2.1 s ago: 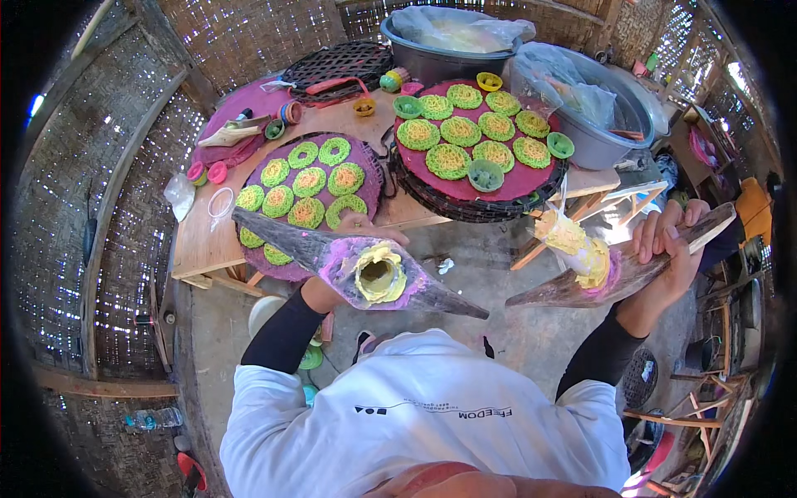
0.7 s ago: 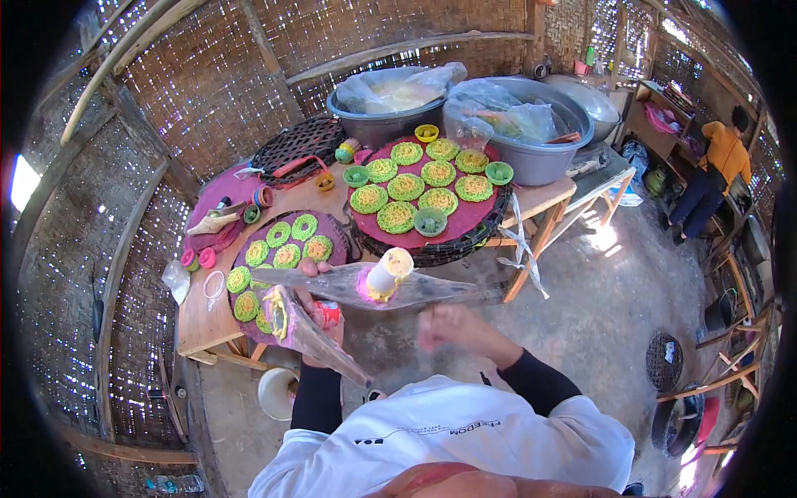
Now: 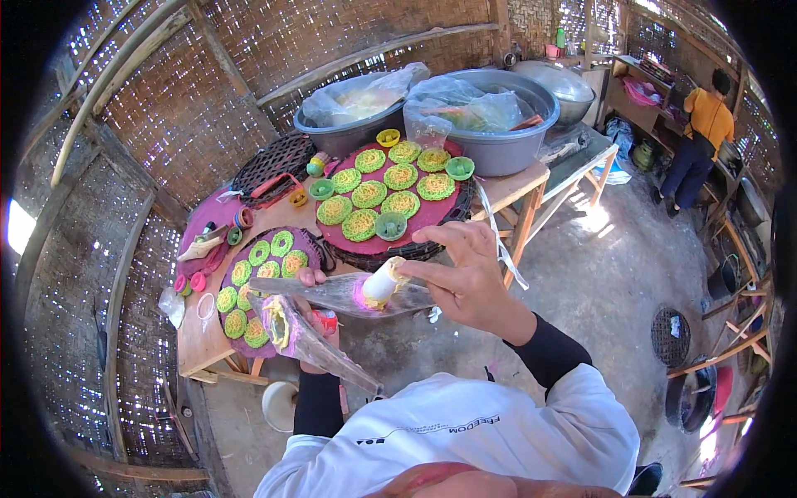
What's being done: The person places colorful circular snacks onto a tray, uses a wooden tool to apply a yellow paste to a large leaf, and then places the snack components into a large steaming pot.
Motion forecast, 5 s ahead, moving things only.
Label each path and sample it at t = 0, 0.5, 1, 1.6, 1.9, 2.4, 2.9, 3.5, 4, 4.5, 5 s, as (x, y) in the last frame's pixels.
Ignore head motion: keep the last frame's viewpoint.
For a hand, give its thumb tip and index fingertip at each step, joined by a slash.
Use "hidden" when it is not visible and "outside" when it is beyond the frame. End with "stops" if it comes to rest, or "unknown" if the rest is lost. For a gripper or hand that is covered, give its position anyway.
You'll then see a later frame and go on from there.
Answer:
wooden press half with hollow barrel and red nozzle: (284, 325) (283, 329) (168, 355) (185, 318) (207, 331) (237, 368) (179, 371) (168, 362) (165, 342) (187, 336) hidden
wooden press half with white plunger: (366, 295) (371, 299) (216, 282) (185, 256) (190, 270) (189, 317) (145, 337) (148, 341) (145, 318) (159, 303) hidden
left hand: (318, 326)/(301, 281) (313, 328)/(299, 287) (173, 328)/(153, 302) (191, 271)/(161, 277) (201, 287)/(168, 294) (204, 335)/(175, 351) (160, 350)/(142, 360) (174, 333)/(156, 340) (182, 300)/(163, 306) (210, 269)/(187, 274) unknown
right hand: (437, 281)/(408, 271) (434, 275)/(437, 266) (459, 191)/(459, 186) (484, 76)/(487, 74) (521, 61)/(526, 76) (437, 118)/(444, 117) (316, 195)/(330, 190) (316, 247)/(326, 241) (354, 242)/(369, 240) (465, 231)/(481, 232) (495, 79)/(492, 76)

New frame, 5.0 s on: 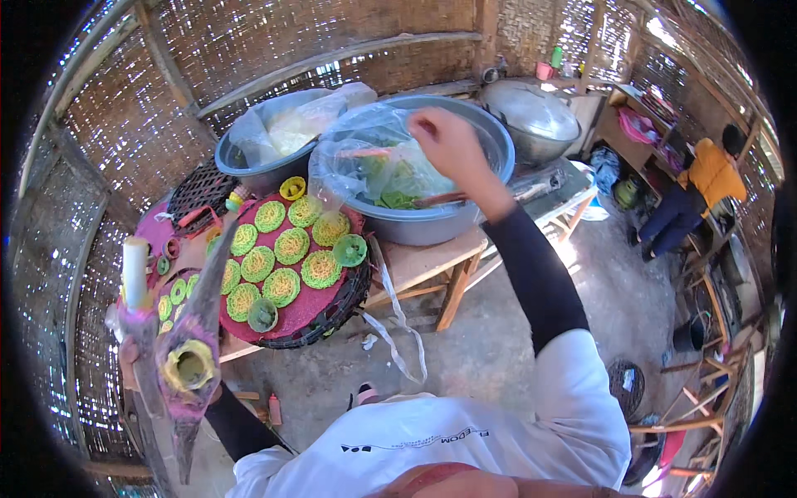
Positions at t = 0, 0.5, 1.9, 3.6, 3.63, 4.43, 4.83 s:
wooden press half with white plunger: hidden hidden (149, 400) (160, 387) stops
thin pink-tipped stick: hidden hidden (174, 435) (178, 420) stops
right hand: (417, 128)/(415, 123) (402, 148)/(404, 148) (211, 452)/(194, 448) (205, 423)/(201, 426) (206, 422)/(201, 425) (204, 414)/(205, 410) (208, 424)/(205, 425)

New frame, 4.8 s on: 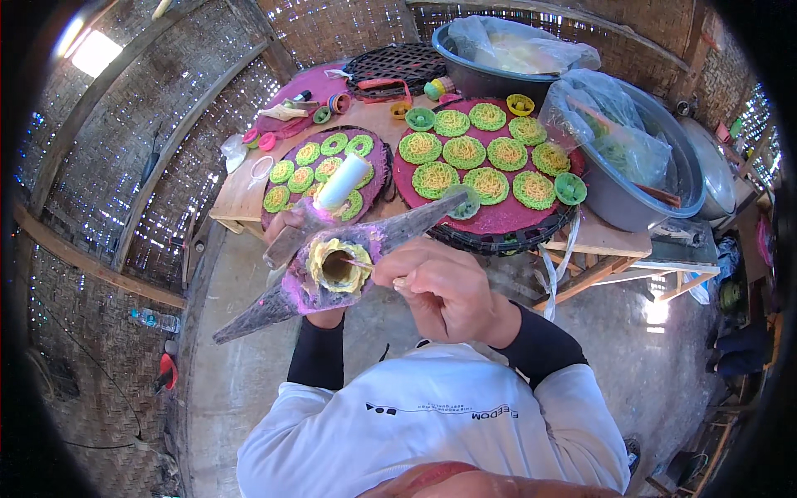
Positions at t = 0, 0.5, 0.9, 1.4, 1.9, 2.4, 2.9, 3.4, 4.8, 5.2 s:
wooden press half with hollow barrel and red nozzle: (337, 265) (340, 266) (339, 265) (342, 266) (345, 271) (346, 269) (348, 266) (311, 254) (253, 218) (257, 219)
wooden press half with white plunger: (314, 217) (315, 216) (314, 214) (318, 217) (324, 217) (325, 215) (326, 212) (299, 205) (369, 202) (373, 204)
thin pink-tipped stick: (364, 265) (379, 266) (368, 273) (370, 271) (377, 275) (378, 271) (388, 263) (481, 294) hidden hidden
left hand: (334, 236)/(296, 219) (311, 238)/(296, 217) (311, 226)/(294, 212) (319, 236)/(298, 217) (322, 243)/(299, 220) (321, 241)/(303, 218) (324, 235)/(305, 217) (293, 231)/(283, 213) (274, 208)/(285, 204) (276, 207)/(289, 206)
right hand: (397, 281)/(404, 281) (407, 295)/(416, 280) (397, 294)/(407, 299) (399, 298)/(399, 291) (405, 291)/(417, 294) (405, 290)/(418, 293) (414, 277)/(430, 274) (591, 315)/(603, 304) (324, 235)/(321, 233) (330, 235)/(324, 232)

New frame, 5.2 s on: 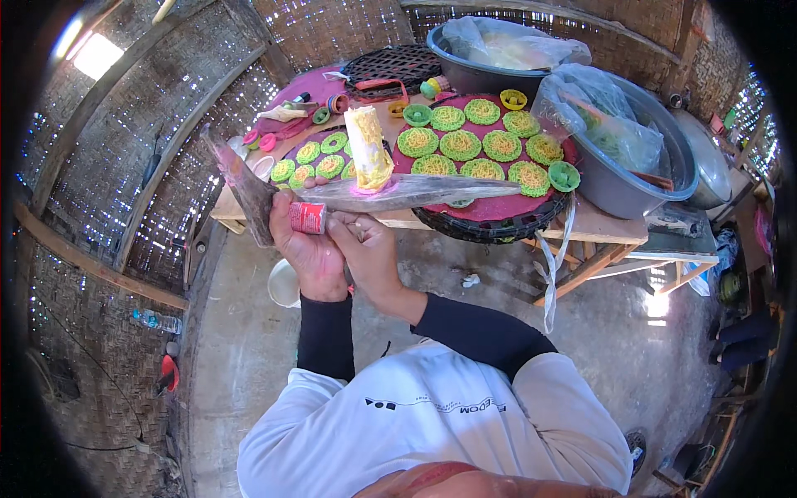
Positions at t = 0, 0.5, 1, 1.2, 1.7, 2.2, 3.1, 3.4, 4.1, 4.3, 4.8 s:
wooden press half with hollow barrel and red nozzle: (261, 207) (263, 203) (255, 200) (255, 200) (253, 205) (259, 204) (183, 245) (161, 274) (201, 315) (197, 324) (180, 260)
wooden press half with white plunger: (374, 192) (377, 185) (373, 187) (378, 188) (384, 192) (392, 191) (293, 181) (219, 211) (196, 270) (186, 280) (168, 232)
thin pink-tipped stick: hidden hidden hidden hidden (356, 224) (359, 223) (468, 229) (559, 280) (642, 94) hidden hidden
left hand: (280, 195)/(292, 194) (285, 192)/(297, 181) (270, 191)/(285, 186) (269, 191)/(285, 190) (269, 194)/(297, 195) (277, 193)/(307, 197) (187, 234)/(205, 209) (178, 258)/(175, 245) (216, 290)/(204, 288) (199, 300)/(186, 299) (186, 236)/(176, 237)
right hand: (332, 223)/(327, 220) (335, 213)/(327, 216) (335, 213)/(327, 220) (338, 213)/(331, 218) (343, 218)/(344, 201) (345, 220)/(350, 206) (428, 242)/(432, 240) (539, 288)/(529, 282) (661, 72)/(657, 82) (632, 103)/(635, 106) (587, 74)/(587, 71)

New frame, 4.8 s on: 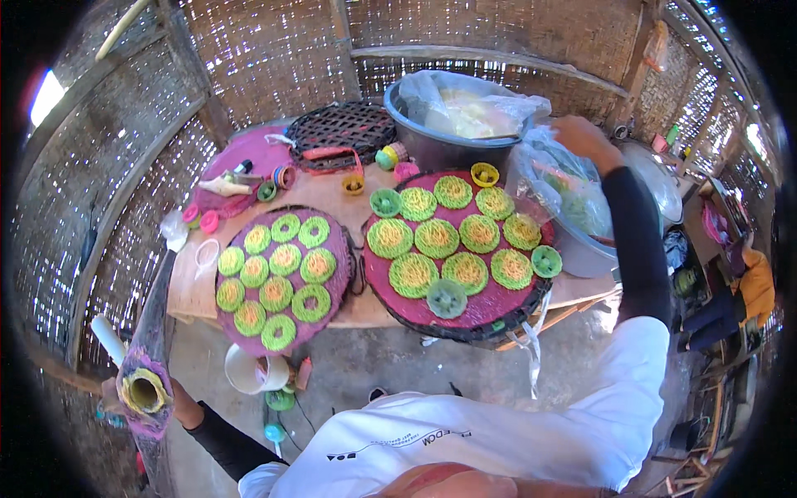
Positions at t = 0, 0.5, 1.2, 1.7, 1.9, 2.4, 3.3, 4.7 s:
wooden press half with hollow barrel and red nozzle: (143, 392) (158, 345) (226, 198) (197, 211) (175, 211) (168, 234) (208, 213) (189, 223)
wooden press half with white plunger: (122, 360) (134, 314) (184, 183) (177, 190) (156, 202) (149, 221) (184, 204) (164, 208)
long dough spatula: (498, 137) (470, 138) (391, 115) (231, 232) (224, 243) (217, 280) (231, 289) (228, 236)
left hand: (143, 365)/(131, 364) (161, 316)/(148, 317) (245, 200)/(223, 187) (216, 200)/(192, 190) (191, 206)/(170, 194) (177, 225)/(167, 216) (216, 212)/(194, 201) (206, 222)/(178, 201)
right hand: (556, 138)/(554, 133) (486, 132)/(488, 132) (456, 168)/(449, 157) (270, 295)/(259, 267) (283, 315)/(270, 287) (248, 303)/(239, 312) (277, 314)/(270, 287) (274, 288)/(277, 265)

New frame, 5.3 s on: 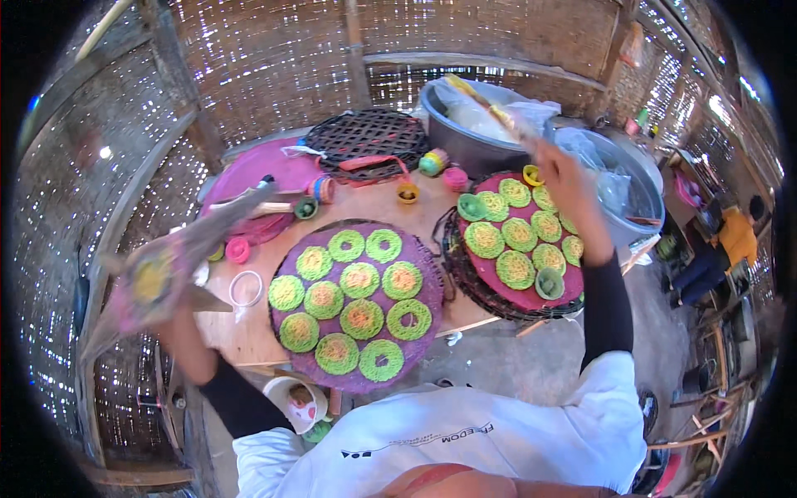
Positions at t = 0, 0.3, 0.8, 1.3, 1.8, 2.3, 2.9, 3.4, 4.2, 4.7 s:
wooden press half with hollow barrel and red nozzle: (152, 279) (83, 324) (189, 254) (302, 303) (345, 356) (430, 276) (445, 280) (381, 295) (273, 337) (273, 342)
wooden press half with white plunger: (122, 265) (190, 291) (316, 285) (389, 291) (387, 349) (495, 281) (503, 281) (423, 281) (279, 302) (275, 315)
long dough spatula: (496, 113) (505, 132) (510, 140) (510, 140) (510, 140) hidden hidden hidden hidden hidden
round purple tray of green and yellow snacks: (355, 304) (355, 304) (355, 304) (355, 304) (355, 304) (359, 304) (340, 300) (323, 298) (300, 308) (300, 308)
left hand: (166, 277)/(139, 267) (104, 307)/(103, 289) (205, 290)/(218, 258) (335, 321)/(316, 286) (364, 381)/(356, 348) (315, 389)/(316, 389) (301, 372)/(308, 362) (261, 346)/(262, 351) (183, 297)/(197, 280) (194, 310)/(203, 305)
right hand: (533, 164)/(531, 152) (518, 128)/(523, 124) (349, 226)/(300, 305) (375, 300)/(394, 247) (375, 387)/(390, 311) (479, 358)/(442, 312) (496, 350)/(456, 311) (433, 352)/(410, 335) (330, 300)/(339, 325) (314, 314)/(338, 335)

